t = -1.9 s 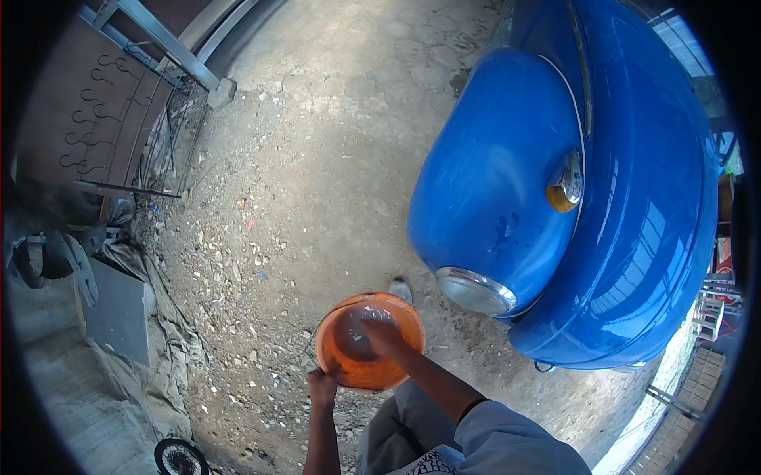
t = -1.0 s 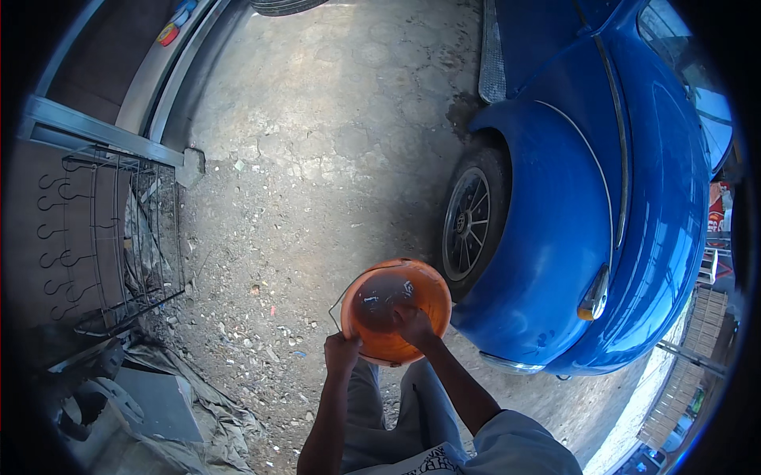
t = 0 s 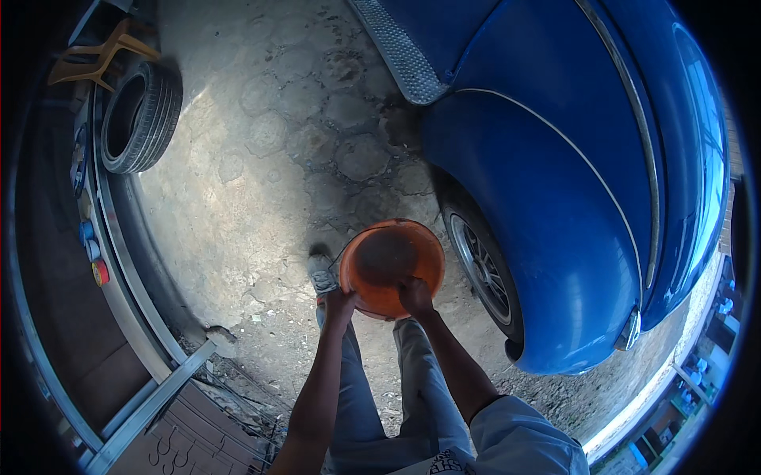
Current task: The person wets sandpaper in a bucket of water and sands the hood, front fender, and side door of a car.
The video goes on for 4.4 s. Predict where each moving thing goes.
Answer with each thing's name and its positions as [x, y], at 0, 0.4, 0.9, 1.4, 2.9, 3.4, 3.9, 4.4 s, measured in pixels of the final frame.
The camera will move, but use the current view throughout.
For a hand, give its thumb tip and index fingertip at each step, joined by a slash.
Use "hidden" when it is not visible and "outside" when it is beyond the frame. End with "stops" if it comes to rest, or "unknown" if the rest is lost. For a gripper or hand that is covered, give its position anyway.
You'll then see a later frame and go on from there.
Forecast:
orange plastic bucket: [391, 268] [370, 207] [352, 203] [362, 197] stops
small gray piece of sandpaper: [405, 283] [375, 215] [382, 227] [598, 276] [591, 313] [590, 341] [594, 342] [614, 294]
left hand: [356, 292]/[353, 297] [334, 220]/[332, 222] [317, 211]/[312, 208] [385, 204]/[377, 185] [538, 224]/[513, 195] [536, 227]/[505, 195] [556, 325]/[542, 286] [571, 325]/[535, 298]
right hand: [398, 284]/[396, 283] [377, 208]/[376, 201] [378, 227]/[381, 216] [581, 280]/[594, 253] [574, 317]/[598, 295] [568, 348]/[587, 325] [578, 344]/[594, 321] [595, 306]/[607, 281]

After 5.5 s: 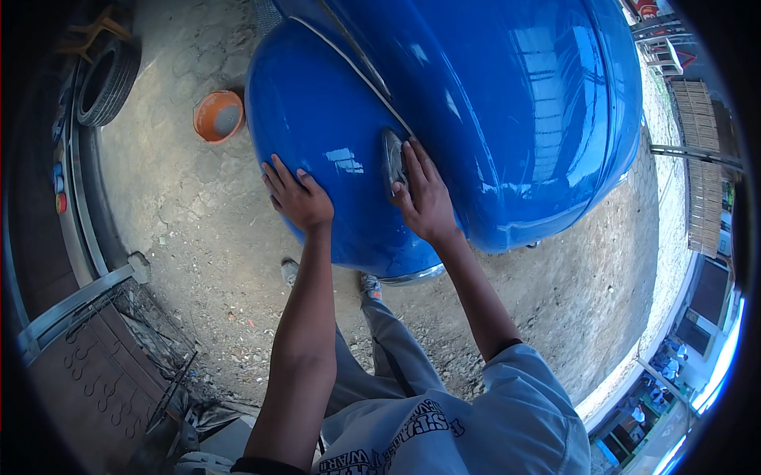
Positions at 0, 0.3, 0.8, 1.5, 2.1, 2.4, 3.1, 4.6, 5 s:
small gray piece of sandpaper: [410, 160] [387, 189] [423, 175] [425, 209] [426, 209] [430, 192] [416, 244] [346, 214] [374, 216]
right hand: [400, 183]/[412, 143] [393, 207]/[379, 181] [403, 197]/[415, 161] [426, 224]/[442, 209] [405, 243]/[432, 209] [416, 238]/[436, 197] [408, 270]/[420, 236] [369, 238]/[357, 210] [394, 242]/[383, 216]

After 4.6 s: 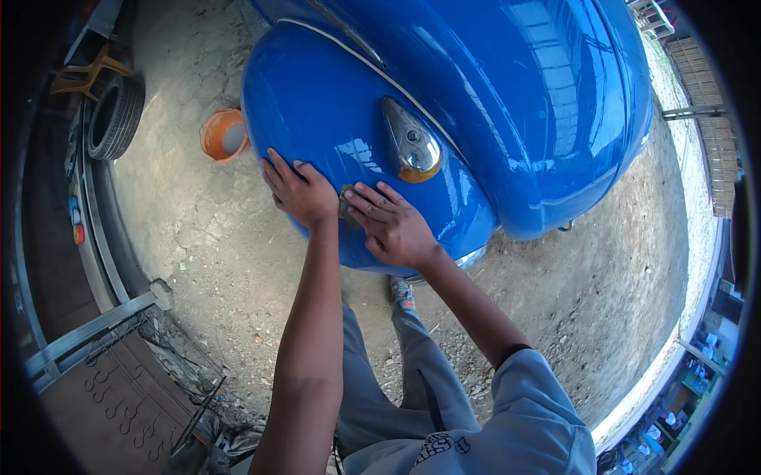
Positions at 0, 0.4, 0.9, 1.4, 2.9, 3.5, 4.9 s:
small gray piece of sandpaper: [351, 205] [382, 204] [452, 201] [429, 219] [486, 239] [452, 244] [407, 238]
left hand: [292, 162]/[264, 152] [294, 162]/[265, 152] [291, 165]/[263, 156] [288, 164]/[260, 155] [425, 214]/[403, 184] [410, 215]/[390, 184] [319, 230]/[307, 200]
right hand: [381, 231]/[363, 200] [410, 233]/[393, 203] [438, 238]/[447, 198] [434, 255]/[426, 227] [484, 242]/[484, 239] [450, 254]/[452, 247] [411, 251]/[405, 243]

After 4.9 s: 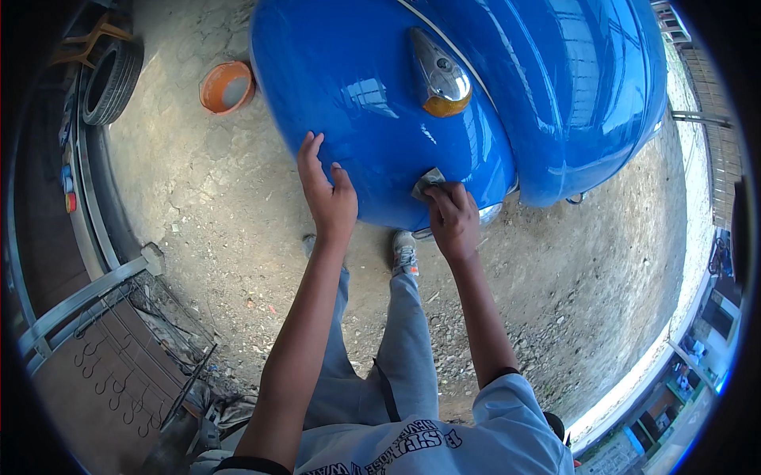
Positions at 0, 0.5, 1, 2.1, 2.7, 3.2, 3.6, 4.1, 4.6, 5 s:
small gray piece of sandpaper: [428, 184] [356, 138] [325, 40] [396, 149] [306, 47] [300, 13] outside [290, 1] [294, 12] [293, 18]
left hand: [333, 169]/[323, 134] [309, 134]/[284, 113] [303, 99]/[285, 98] [300, 131]/[292, 113] [300, 147]/[295, 124] [303, 61]/[287, 53] [290, 62]/[277, 54] [270, 22]/[271, 20] [260, 32]/[264, 33] [221, 56]/[232, 58]
right hand: [431, 200]/[426, 190] [366, 143]/[359, 138] [351, 41]/[319, 16] [413, 162]/[383, 137] [312, 63]/[298, 36] [302, 27]/[300, 1] [291, 8]/outside [284, 6]/outside [287, 17]/[295, 14] [284, 25]/[288, 26]

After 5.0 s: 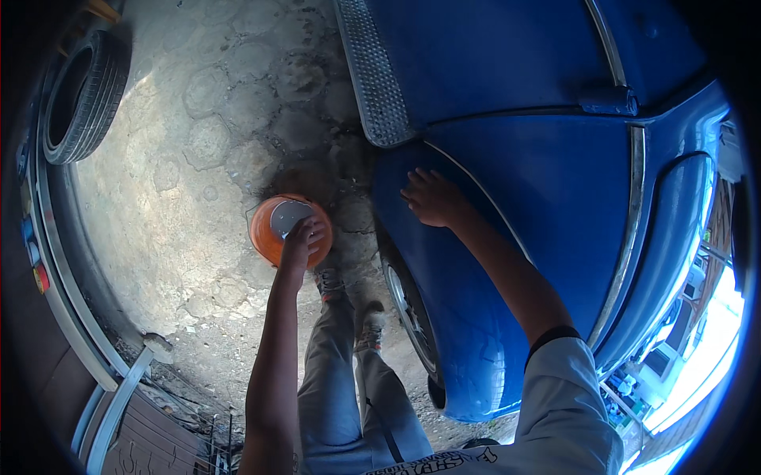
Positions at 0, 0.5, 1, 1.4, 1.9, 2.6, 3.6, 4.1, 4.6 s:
small gray piece of sandpaper: [417, 188] [429, 212] [455, 283] [472, 292] [488, 388] [485, 400] [461, 406] [470, 381] [450, 357]
left hand: [308, 222]/[316, 216] [394, 269]/[391, 251] [428, 293]/[425, 272] [452, 352]/[441, 317] [451, 392]/[444, 359] [466, 408]/[452, 380] [449, 430]/[439, 397] [432, 425]/[436, 393] [440, 389]/[443, 373]
right hand: [409, 204]/[402, 190] [428, 231]/[417, 213] [454, 305]/[444, 282] [467, 314]/[456, 293] [484, 394]/[479, 384] [480, 404]/[480, 397] [463, 409]/[455, 406] [468, 388]/[462, 382] [460, 368]/[446, 356]

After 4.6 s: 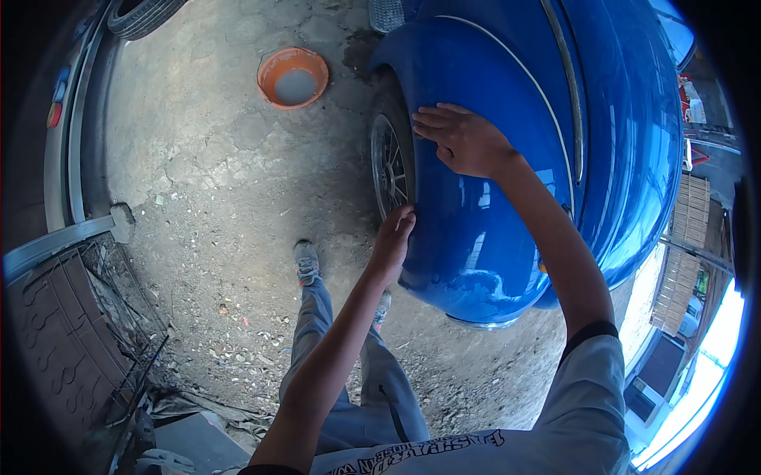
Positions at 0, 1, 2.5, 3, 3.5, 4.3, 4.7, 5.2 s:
orange plastic bucket: [293, 77] [293, 77] [293, 111] [292, 74] [280, 22] outside outside outside
small gray piece of sandpaper: [423, 123] [399, 54] hidden hidden hidden [305, 1] outside outside
left hand: [412, 214]/[418, 204] [325, 68]/[332, 74] [262, 124]/[263, 127] [250, 83]/[247, 90] [241, 23]/[237, 33] outside/[274, 3] outside outside
right hand: [437, 147]/[419, 129] [390, 60]/[389, 59] [290, 99]/[289, 98] [289, 88]/[299, 80] [270, 45]/[273, 49] outside/[308, 2] outside outside

